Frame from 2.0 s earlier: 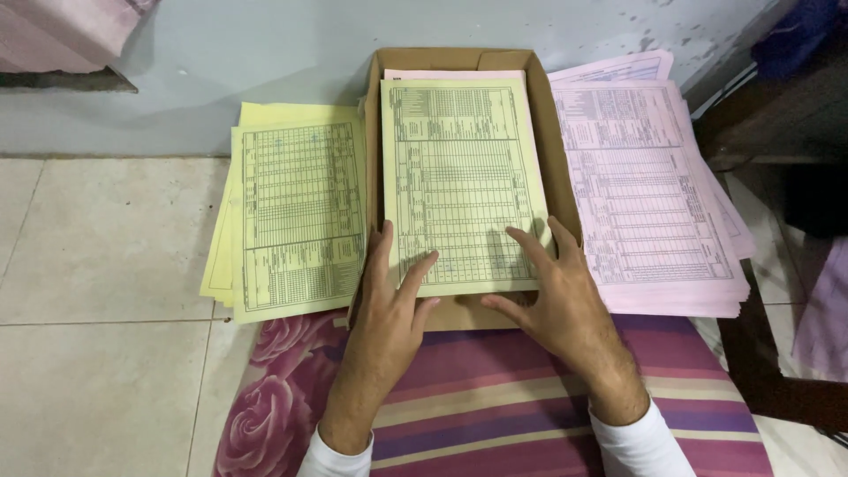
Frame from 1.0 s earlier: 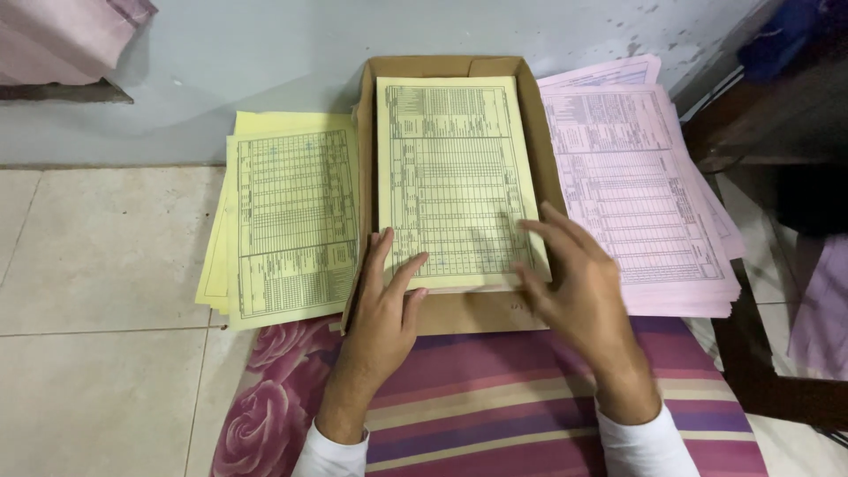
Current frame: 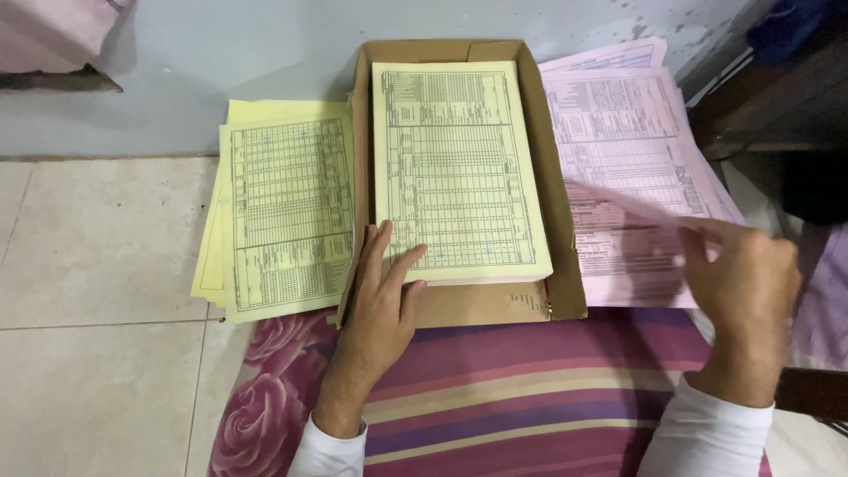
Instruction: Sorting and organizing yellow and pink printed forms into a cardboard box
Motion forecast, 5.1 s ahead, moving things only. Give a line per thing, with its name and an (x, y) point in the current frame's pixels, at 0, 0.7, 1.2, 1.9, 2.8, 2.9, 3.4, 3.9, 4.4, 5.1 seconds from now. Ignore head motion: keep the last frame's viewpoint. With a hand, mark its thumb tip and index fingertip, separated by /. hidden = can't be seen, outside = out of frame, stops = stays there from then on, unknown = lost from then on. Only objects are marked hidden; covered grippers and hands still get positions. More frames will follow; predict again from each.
pink form with grid table: (628, 164) (478, 176) (451, 182) (446, 170) (430, 162) stops
yellow form with grid table and blue marks: (290, 215) (290, 215) (290, 215) (290, 215) (290, 215) (290, 215) (283, 211) (286, 212) (238, 202) (363, 228)
left hand: (419, 282)/(424, 247) (433, 285)/(372, 214) (448, 296)/(398, 223) (432, 284)/(411, 228) (320, 295)/(280, 233) (305, 313)/(285, 228) (343, 295)/(354, 273) (334, 298)/(353, 256) (242, 249)/(260, 228) (471, 317)/(496, 315)
right hand: (686, 234)/(689, 225) (466, 281)/(458, 255) (449, 296)/(446, 261) (474, 284)/(489, 225) (485, 281)/(487, 232) (483, 281)/(485, 233) (487, 283)/(489, 233) (492, 283)/(493, 233) (492, 286)/(494, 233) (490, 265)/(492, 213)

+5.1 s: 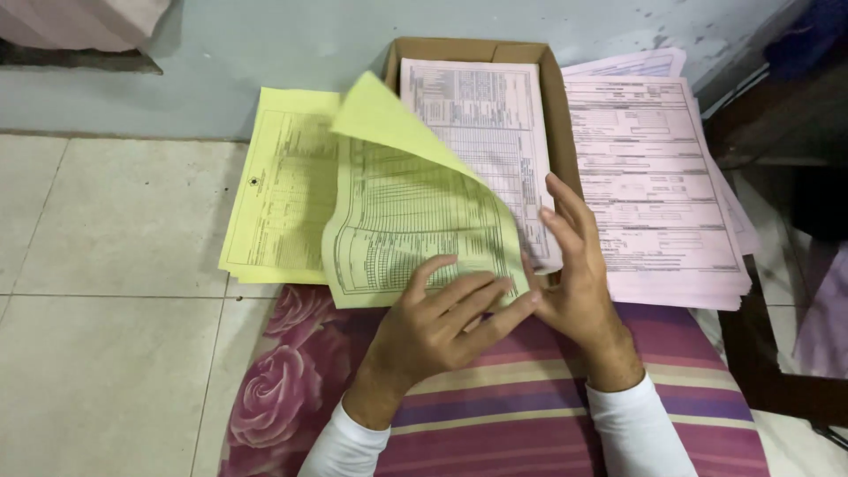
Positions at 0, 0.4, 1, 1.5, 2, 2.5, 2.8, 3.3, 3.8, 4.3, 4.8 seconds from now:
yellow form with grid table and blue marks: (417, 205) (431, 231) (417, 218) (407, 226) (409, 248) (441, 227) (464, 224) (499, 250) (488, 199) (489, 201) (487, 189)
left hand: (507, 302)/(536, 300) (495, 370)/(465, 341) (362, 344)/(312, 267) (369, 244)/(277, 221) (353, 237)/(308, 187) (365, 242)/(281, 202) (428, 279)/(387, 227) (440, 317)/(435, 215) (465, 289)/(424, 228) (478, 318)/(456, 245) (466, 304)/(440, 237)
right hand: (524, 255)/(538, 201) (516, 258)/(496, 247) (544, 252)/(524, 240) (416, 359)/(426, 310) (494, 350)/(443, 276) (578, 304)/(540, 276) (572, 281)/(559, 282) (531, 328)/(526, 329) (496, 284)/(500, 263) (499, 318)/(516, 236) (513, 324)/(513, 231)

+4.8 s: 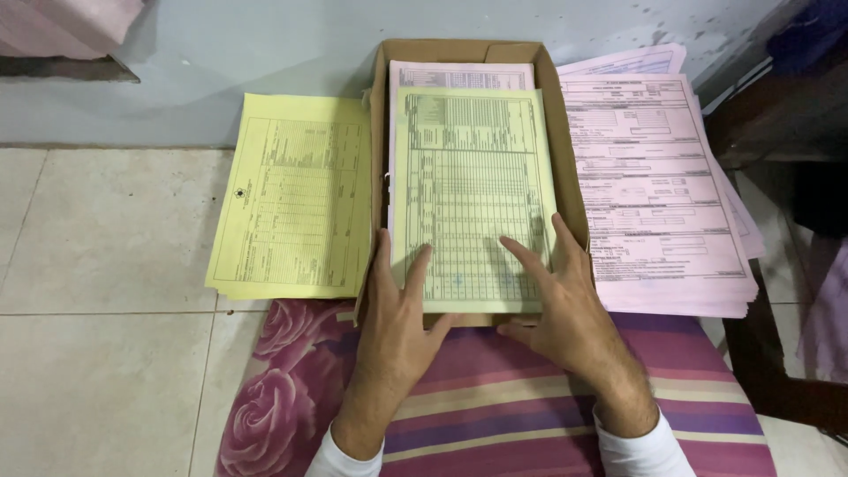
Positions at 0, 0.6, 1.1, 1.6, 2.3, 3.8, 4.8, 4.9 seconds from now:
yellow form with grid table and blue marks: (473, 196) (469, 176) (467, 169) stops
left hand: (455, 315)/(426, 247) (443, 287)/(420, 244) (436, 280)/(419, 238) (480, 313)/(476, 264) (478, 320)/(476, 272) (442, 275)/(430, 233) stops
right hand: (505, 334)/(502, 239) (505, 300)/(521, 228) (507, 285)/(518, 227) (495, 285)/(505, 247) (435, 178)/(439, 158) (598, 260)/(615, 229) (579, 275)/(595, 232) (595, 261)/(612, 229)

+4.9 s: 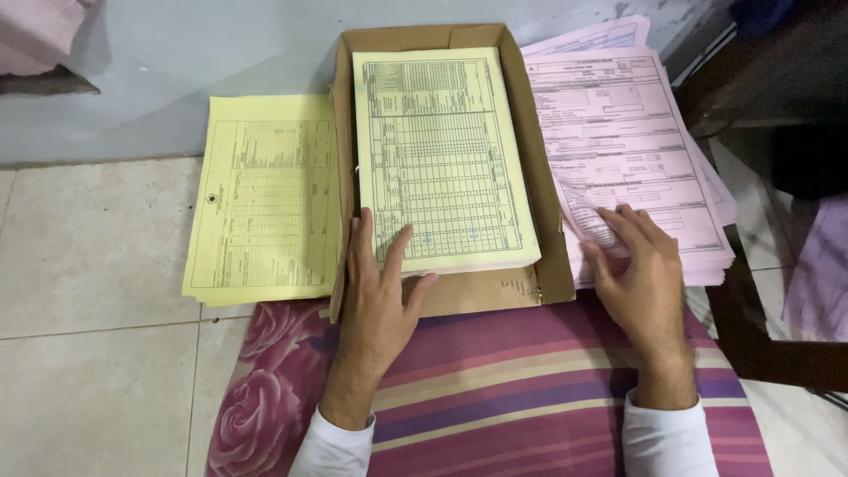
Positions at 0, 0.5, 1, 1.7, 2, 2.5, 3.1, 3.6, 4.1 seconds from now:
pink form with dark printed sections: (621, 160) (627, 152) (544, 142) (445, 156) (440, 157) stops
left hand: (435, 273)/(408, 228) (434, 273)/(410, 226) (431, 268)/(396, 219) (432, 275)/(395, 224) (419, 273)/(406, 235) (425, 281)/(400, 234) (316, 251)/(253, 222) (326, 269)/(302, 228) (304, 265)/(300, 266)
right hand: (582, 243)/(597, 209) (662, 224)/(668, 218) (579, 232)/(564, 222) (432, 302)/(422, 253) (461, 295)/(472, 202) (461, 288)/(481, 199) (465, 283)/(481, 203) (465, 263)/(467, 230) (470, 259)/(471, 231)

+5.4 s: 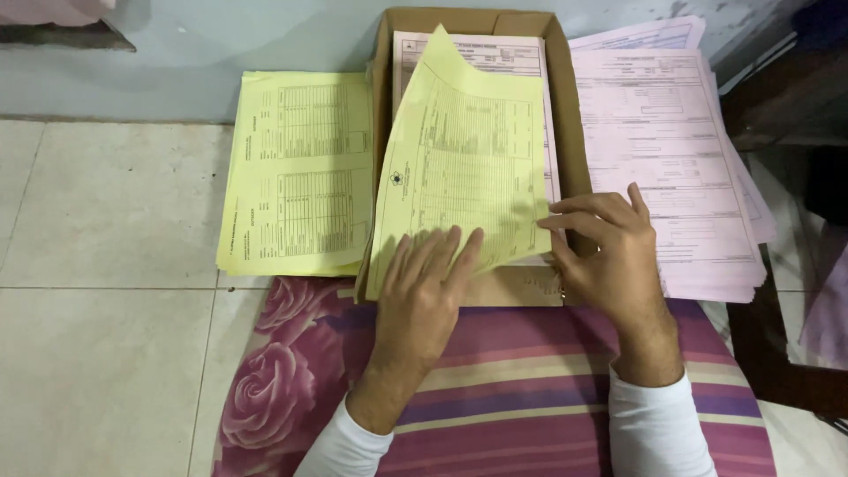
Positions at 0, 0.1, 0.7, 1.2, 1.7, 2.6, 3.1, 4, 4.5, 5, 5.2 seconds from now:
yellow form with round logo: (464, 179) (471, 166) (478, 158) (479, 148) (476, 147) (476, 147) (476, 147) (476, 147) (476, 147) hidden hidden
pink form with faint printed sections: (660, 162) (660, 162) (660, 162) (660, 162) (660, 162) (651, 157) (577, 116) (490, 165) (471, 154) (470, 147) (467, 145)
left hand: (462, 273)/(478, 236) (457, 281)/(466, 234) (459, 279)/(433, 223) (444, 266)/(420, 222) (436, 261)/(419, 222) (431, 264)/(419, 224) (436, 261)/(411, 208) (467, 284)/(428, 220) (451, 269)/(414, 215) (436, 260)/(417, 209) (435, 261)/(415, 209)
right hand: (548, 234)/(545, 225) (558, 230)/(553, 225) (521, 290)/(551, 202) (530, 272)/(547, 208) (582, 244)/(591, 196) (653, 275)/(658, 203) (604, 222)/(597, 191) (484, 292)/(504, 209) (497, 273)/(511, 203) (499, 265)/(510, 209) (500, 263)/(511, 209)

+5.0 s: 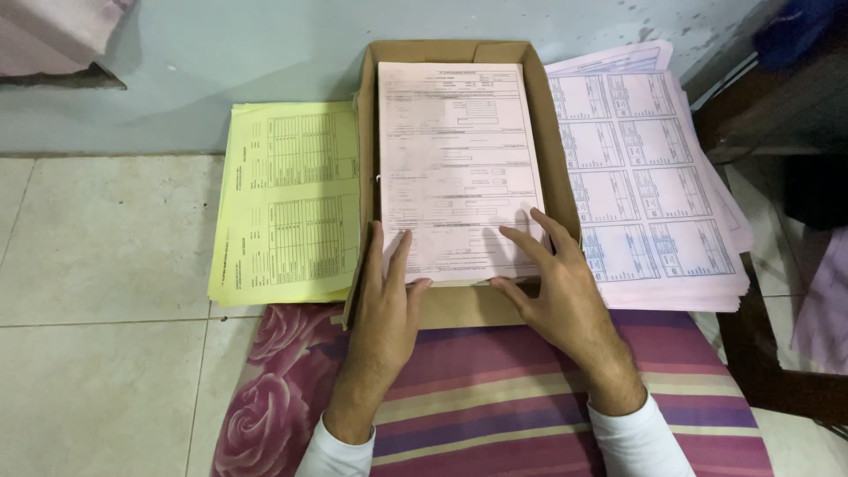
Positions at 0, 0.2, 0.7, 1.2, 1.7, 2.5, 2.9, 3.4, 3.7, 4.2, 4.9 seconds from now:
yellow form with two tables: (289, 199) (289, 199) (289, 199) (289, 199) (289, 199) (289, 199) (289, 199) (289, 199) (287, 196) (235, 178) (456, 188)
left hand: (429, 280)/(408, 230) (429, 281)/(406, 231) (475, 303)/(462, 256) (474, 312)/(462, 274) (450, 314)/(470, 268) (404, 242)/(408, 218) (353, 250)/(292, 215) (355, 257)/(296, 220) (278, 287)/(292, 237) (241, 242)/(249, 226) (448, 284)/(461, 247)
right hand: (491, 283)/(499, 227) (492, 281)/(500, 227) (484, 278)/(498, 243) (435, 217)/(433, 184) (413, 108)/(426, 93) (466, 276)/(469, 242) (459, 269)/(471, 248) (464, 270)/(470, 251) (468, 268)/(474, 250) (468, 266)/(473, 234) (533, 281)/(521, 234)

